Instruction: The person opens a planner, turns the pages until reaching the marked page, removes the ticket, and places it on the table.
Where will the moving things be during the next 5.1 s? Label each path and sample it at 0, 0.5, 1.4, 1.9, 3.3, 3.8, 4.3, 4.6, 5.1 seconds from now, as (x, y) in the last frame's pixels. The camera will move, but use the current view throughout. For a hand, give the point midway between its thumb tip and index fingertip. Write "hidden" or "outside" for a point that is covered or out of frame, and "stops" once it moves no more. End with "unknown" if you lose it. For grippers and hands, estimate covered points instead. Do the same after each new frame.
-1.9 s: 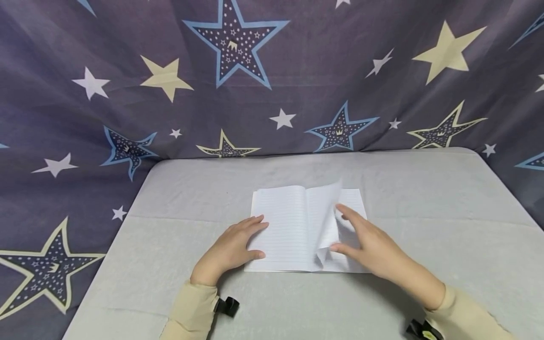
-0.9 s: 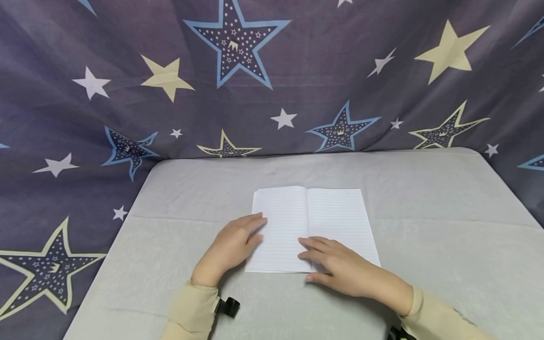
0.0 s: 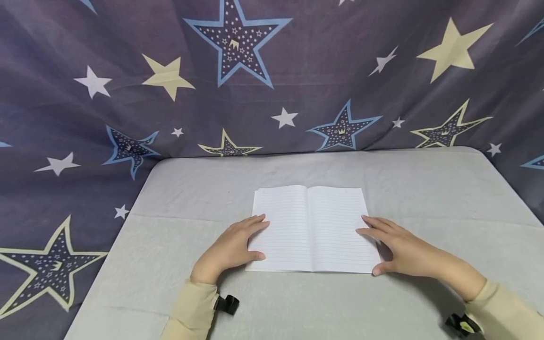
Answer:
right hand: (357, 251) (354, 247) (332, 223) (298, 250) (356, 249) (355, 248) (350, 242) (349, 232) (328, 221)

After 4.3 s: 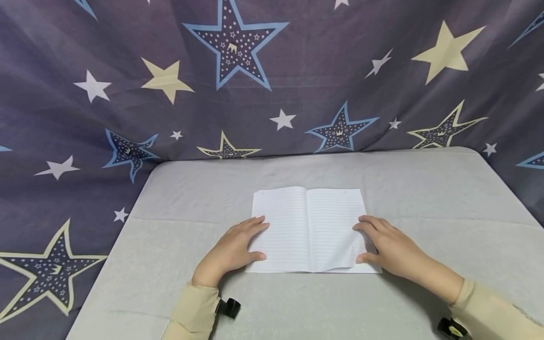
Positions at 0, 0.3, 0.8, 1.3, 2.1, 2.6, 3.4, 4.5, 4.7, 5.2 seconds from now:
left hand: (262, 239) (262, 239) (262, 239) (246, 233) (262, 238) (257, 238) (257, 238) (257, 238) (257, 238) (255, 231)
right hand: (349, 242) (348, 232) (326, 221) (290, 252) (317, 254) (352, 248) (353, 248) (315, 236) (303, 242) (270, 259)

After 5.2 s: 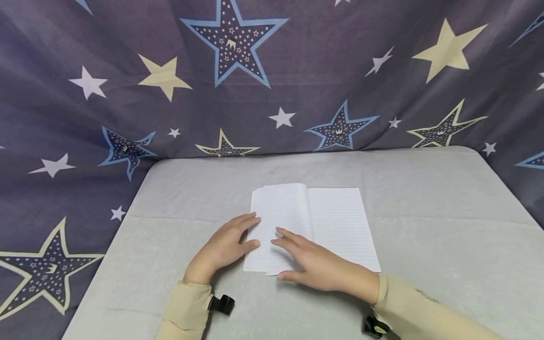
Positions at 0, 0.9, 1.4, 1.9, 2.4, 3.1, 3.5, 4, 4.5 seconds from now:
right hand: (270, 258) (334, 249) (352, 254) (350, 251) (346, 229) (352, 253) (350, 251) (349, 249) (352, 252)

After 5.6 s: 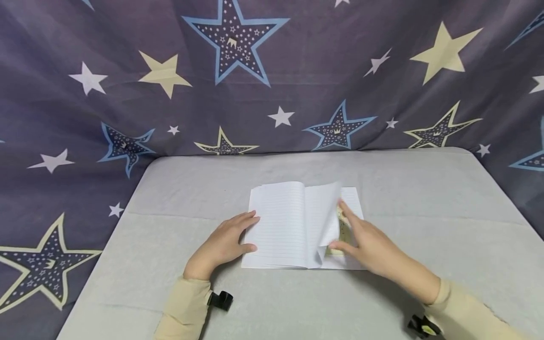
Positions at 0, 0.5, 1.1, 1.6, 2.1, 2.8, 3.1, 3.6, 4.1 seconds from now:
yellow paper ticket: (342, 227) (342, 227) (342, 227) (330, 221) (332, 219) (398, 205) stops
right hand: (327, 221) (274, 251) (309, 222) (330, 192) (330, 192) (389, 181) (389, 178) (359, 224) (355, 238)

